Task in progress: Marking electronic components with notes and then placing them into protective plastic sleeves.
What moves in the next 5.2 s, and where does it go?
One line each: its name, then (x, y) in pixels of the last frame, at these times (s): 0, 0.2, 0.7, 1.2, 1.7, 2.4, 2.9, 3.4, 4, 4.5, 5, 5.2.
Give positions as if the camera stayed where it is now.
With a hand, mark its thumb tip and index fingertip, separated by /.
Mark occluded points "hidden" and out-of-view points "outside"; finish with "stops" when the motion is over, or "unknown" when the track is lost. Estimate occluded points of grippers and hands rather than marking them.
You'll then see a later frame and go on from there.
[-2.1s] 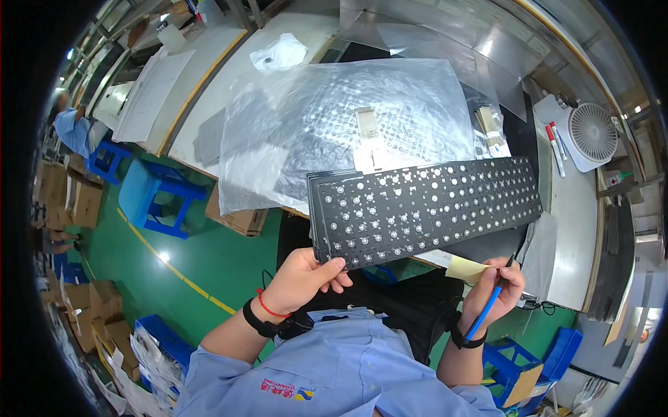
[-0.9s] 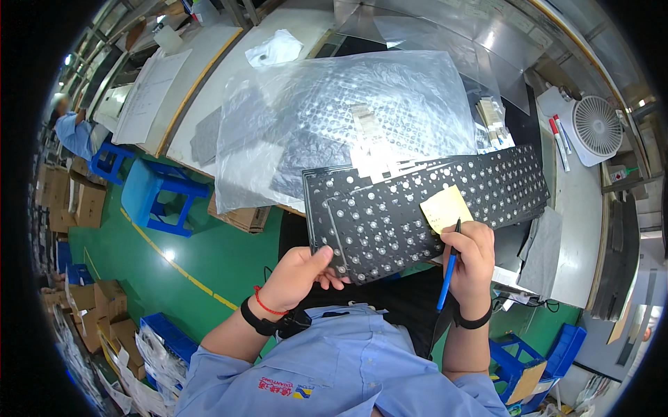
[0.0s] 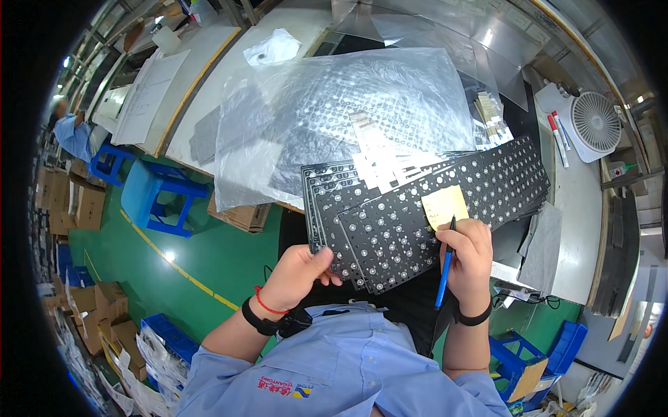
left hand: (335, 257)/(342, 267) (330, 253)/(339, 266) (328, 250)/(339, 269) (333, 254)/(340, 265) (328, 249)/(336, 266) (318, 241)/(332, 260) (315, 239)/(328, 256) (342, 268)/(352, 277) (370, 284)/(382, 284) (385, 298)/(392, 277) (377, 292)/(384, 282) (374, 293)/(384, 285)

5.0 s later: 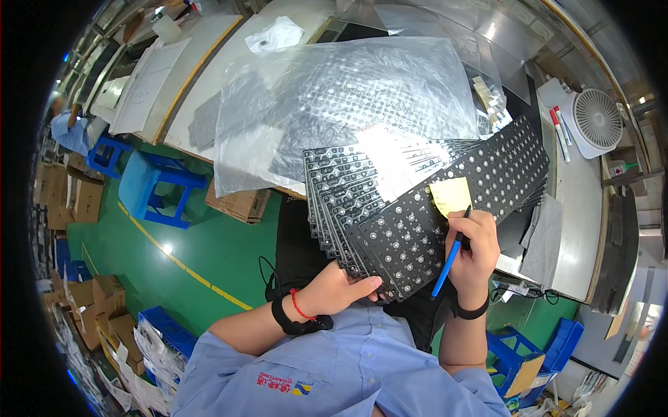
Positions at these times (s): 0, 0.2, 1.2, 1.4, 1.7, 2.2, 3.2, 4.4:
stack of black keyboard membrane sheets: (428, 203) (428, 203) (428, 203) (427, 202) (427, 202) (427, 202) (430, 203) (441, 198)
yellow sticky note: (452, 196) (452, 196) (452, 197) (452, 197) (452, 197) (452, 196) (452, 197) (436, 210)
blue pen: (452, 254) (452, 255) (451, 254) (451, 254) (451, 253) (451, 254) (451, 254) (482, 225)
left hand: (378, 282)/(386, 272) (375, 282)/(386, 275) (357, 265)/(366, 273) (356, 262)/(365, 277) (347, 254)/(358, 273) (332, 243)/(346, 262) (326, 236)/(332, 249) (406, 270)/(420, 233)

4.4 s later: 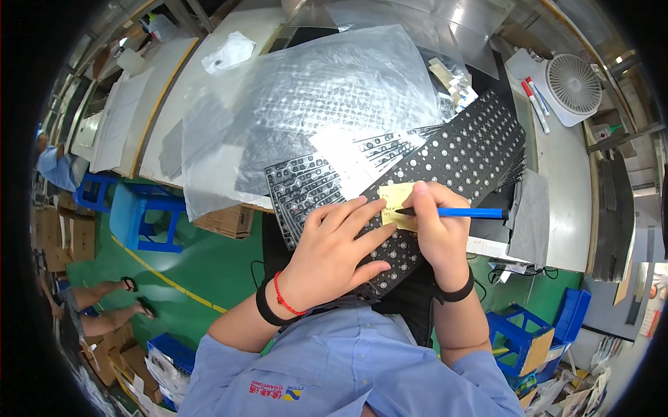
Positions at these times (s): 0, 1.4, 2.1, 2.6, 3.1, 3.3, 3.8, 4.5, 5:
yellow sticky note: (400, 205) (414, 199) (451, 185) (456, 211) stops
blue pen: (454, 213) (441, 249) (462, 251) (446, 252) (452, 264) (454, 272) (365, 270) (336, 252) (366, 270)
spiral notepad: hidden hidden hidden hidden hidden hidden (291, 204) (308, 226) (314, 229)
left hand: (382, 269)/(391, 229) (372, 274)/(379, 268) (364, 257)/(368, 253) (355, 265)/(359, 257) (334, 251)/(347, 246) (295, 256)/(289, 240) (299, 219)/(306, 221) (309, 245)/(316, 243) (297, 242)/(302, 236)
right hand: (424, 184)/(404, 204) (423, 230)/(430, 216) (464, 215)/(476, 209) (440, 235)/(458, 225) (444, 236)/(459, 231) (445, 247)/(459, 239) (366, 270)/(363, 253) (323, 227)/(319, 216) (339, 226)/(338, 211)

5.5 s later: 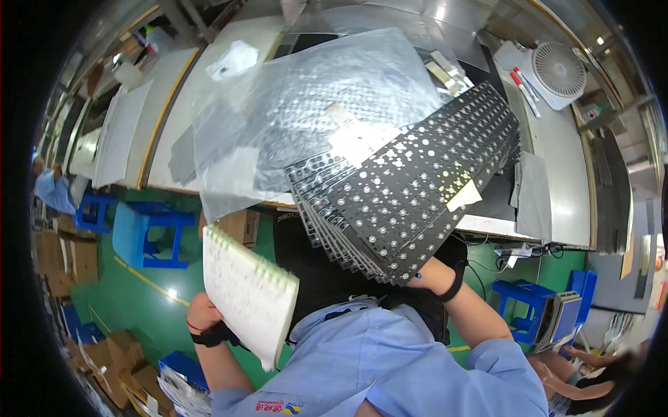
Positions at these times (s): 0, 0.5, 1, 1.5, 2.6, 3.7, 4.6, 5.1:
blue pen: (417, 275) (536, 261) (458, 220) (463, 220) (448, 227) (459, 228) (458, 228) (467, 226)
spiral notepad: (248, 295) (391, 213) (386, 211) stops
left hand: (217, 308)/(233, 296) (366, 259)/(370, 240) (365, 258)/(365, 238) stops
right hand: (379, 265)/(372, 249) (515, 249)/(504, 260) (419, 204)/(435, 217) (424, 203)/(438, 217) (407, 210)/(425, 220) (420, 211)/(436, 222) (422, 209)/(437, 221) (427, 209)/(442, 221)

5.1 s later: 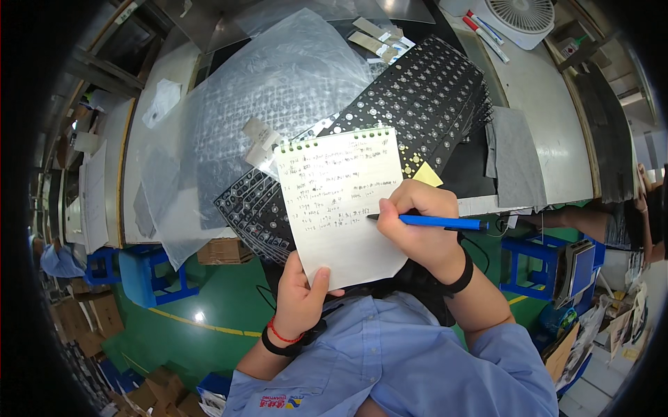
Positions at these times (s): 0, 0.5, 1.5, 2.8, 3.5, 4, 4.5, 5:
blue pen: (428, 221) (428, 220) (427, 217) (484, 257) (403, 217) stops
spiral notepad: (342, 208) (342, 207) (341, 209) (320, 210) stops
left hand: (325, 269)/(321, 248) (324, 268)/(322, 248) (324, 269)/(321, 247) (297, 269)/(296, 249) stops

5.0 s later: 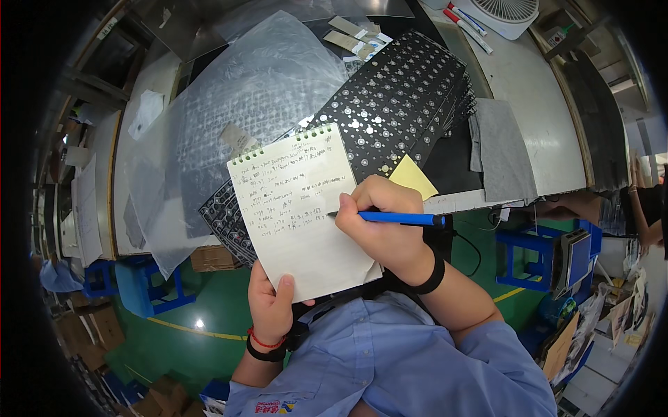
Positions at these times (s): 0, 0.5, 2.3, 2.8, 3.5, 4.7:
blue pen: (387, 217) (386, 218) (390, 220) (405, 256) (396, 213) (401, 211)
right hand: (342, 202)/(363, 217) (339, 203)/(362, 217) (347, 202)/(367, 218) (368, 230)/(385, 244) (348, 199)/(367, 213) (358, 194)/(377, 210)

